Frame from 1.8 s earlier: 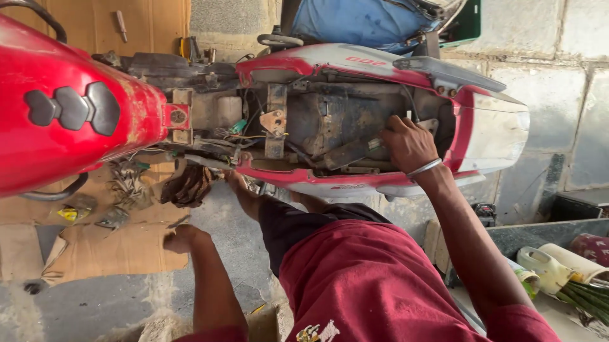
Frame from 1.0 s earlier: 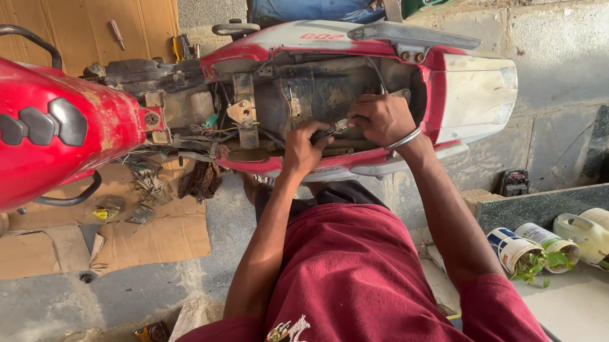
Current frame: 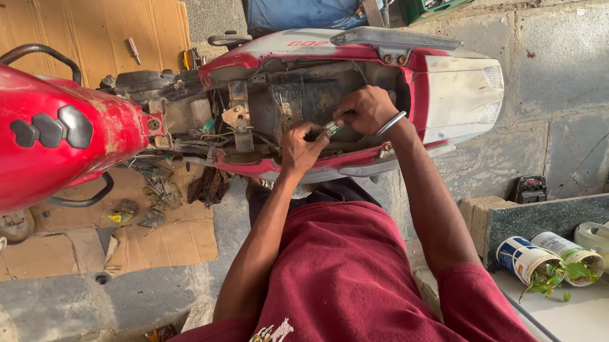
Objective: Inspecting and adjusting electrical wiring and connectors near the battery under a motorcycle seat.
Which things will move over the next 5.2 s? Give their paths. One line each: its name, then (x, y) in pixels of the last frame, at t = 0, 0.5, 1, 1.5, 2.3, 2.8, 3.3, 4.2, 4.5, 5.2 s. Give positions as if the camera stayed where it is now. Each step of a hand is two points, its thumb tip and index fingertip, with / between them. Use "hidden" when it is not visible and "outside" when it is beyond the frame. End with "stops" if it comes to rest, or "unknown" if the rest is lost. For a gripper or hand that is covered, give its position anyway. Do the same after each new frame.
white wiring connector with black-sleeved wires: (332, 127) (329, 127) (332, 127) (335, 133) (336, 136) (332, 139) (338, 141) (336, 147) stops
left hand: (328, 133)/(325, 133) (325, 130)/(318, 133) (327, 136)/(324, 131) (334, 142)/(330, 134) (333, 151)/(327, 138) (333, 150)/(328, 135) (332, 151)/(325, 142) (314, 151)/(315, 155) (316, 149)/(318, 156) (319, 152)/(322, 155)
right hand: (345, 120)/(339, 119) (339, 120)/(335, 118) (335, 130)/(336, 120) (339, 135)/(334, 122) (343, 144)/(340, 135) (345, 147)/(343, 139) (353, 140)/(348, 134) (371, 129)/(365, 127) (373, 127)/(367, 124) (368, 135)/(365, 129)

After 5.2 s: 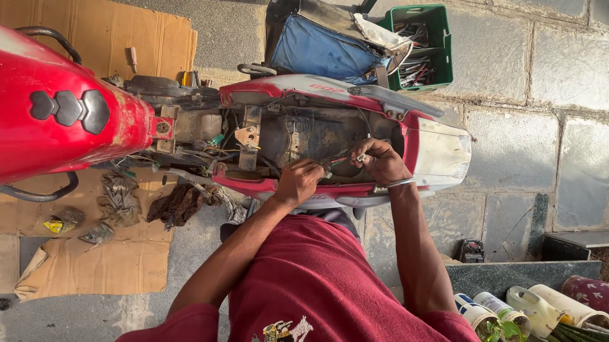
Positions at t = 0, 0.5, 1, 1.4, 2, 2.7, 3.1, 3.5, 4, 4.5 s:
left hand: (315, 170)/(319, 173) (318, 174)/(318, 174) (314, 167)/(312, 171) (324, 171)/(322, 161) (322, 169)/(327, 158) (322, 172)/(322, 167) (315, 170)/(319, 169) (315, 167)/(317, 171) (309, 172)/(318, 169) (310, 172)/(320, 159)
right hand: (364, 159)/(362, 154) (360, 158)/(357, 153) (345, 167)/(340, 162) (342, 165)/(335, 159) (338, 165)/(334, 160) stops

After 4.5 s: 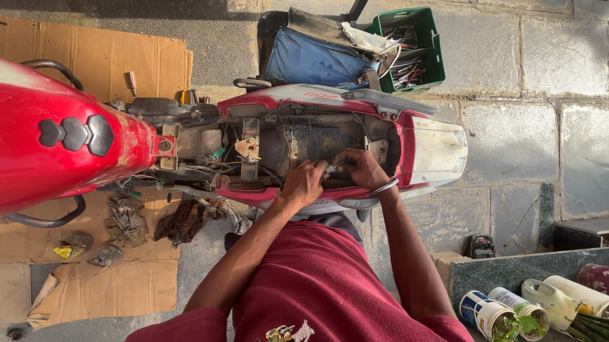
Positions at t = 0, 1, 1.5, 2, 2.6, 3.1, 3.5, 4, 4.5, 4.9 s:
left hand: (315, 180)/(323, 166) (317, 183)/(322, 170) (321, 180)/(322, 172) (329, 178)/(321, 172) (327, 178)/(323, 175) (323, 180)/(325, 176) (317, 183)/(324, 173) (331, 183)/(325, 174) (328, 178)/(325, 170) (322, 179)/(325, 172)

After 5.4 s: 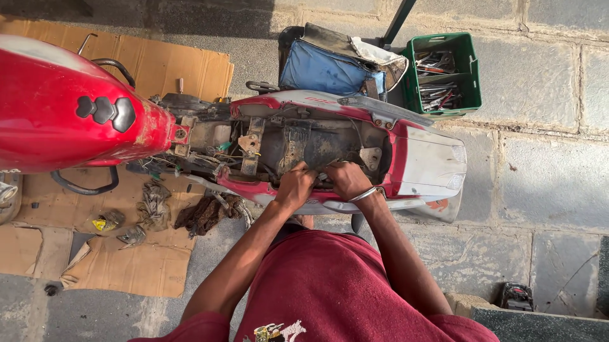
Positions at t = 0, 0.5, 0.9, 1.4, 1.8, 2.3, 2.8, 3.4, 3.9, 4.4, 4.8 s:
white wiring connector with black-sleeved wires: (322, 176) (326, 172) (328, 164) (326, 167) (327, 167) (326, 168) (325, 167) (324, 168) (323, 172) stops
left hand: (307, 180)/(312, 178) (321, 180)/(316, 171) (323, 175)/(317, 162) (320, 175)/(317, 163) (321, 175)/(318, 163) (321, 177)/(318, 167) (319, 174)/(313, 161) (318, 175)/(314, 166) (317, 179)/(314, 169) stops
right hand: (334, 179)/(323, 170) (426, 230)/(440, 198) (481, 318)/(497, 285) (439, 236)/(440, 218) (429, 317)/(423, 287) (348, 170)/(337, 154) (337, 168)/(334, 159) (342, 173)/(334, 160) (341, 173)/(335, 169) (337, 177)/(335, 172) (339, 179)/(334, 172)

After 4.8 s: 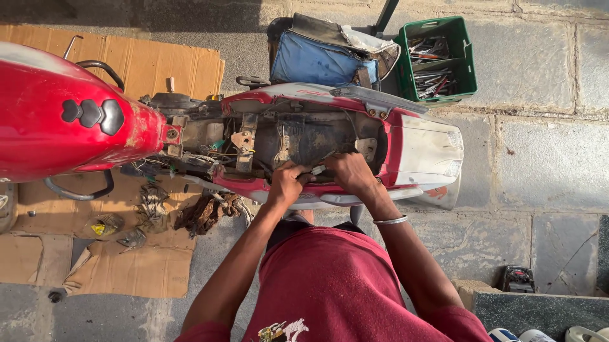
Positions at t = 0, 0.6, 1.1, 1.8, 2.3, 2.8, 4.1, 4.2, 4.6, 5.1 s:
white wiring connector with black-sleeved wires: (318, 170) (318, 174) (317, 166) (318, 161) (319, 163) (319, 167) (315, 160) (314, 155) (317, 158) (316, 153)
left hand: (312, 178)/(310, 168) (311, 180)/(311, 172) (310, 174)/(309, 167) (325, 166)/(318, 155) (303, 161)/(302, 155) (296, 178)/(301, 163) (311, 160)/(308, 155) (310, 161)/(306, 156) (305, 166)/(308, 161) (311, 160)/(309, 155)
right hand: (334, 173)/(329, 167) (325, 176)/(318, 168) (335, 162)/(329, 152) (371, 157)/(365, 150) (358, 162)/(353, 155) (334, 170)/(329, 160) (318, 165)/(326, 148) (317, 164)/(326, 147) (319, 168)/(329, 148) (318, 168)/(330, 151)

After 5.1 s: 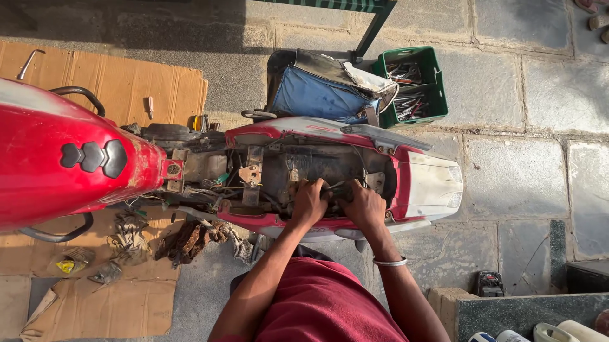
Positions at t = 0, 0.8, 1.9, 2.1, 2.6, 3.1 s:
right hand: (339, 203)/(350, 185) (338, 201)/(345, 182) (346, 195)/(346, 188) stops

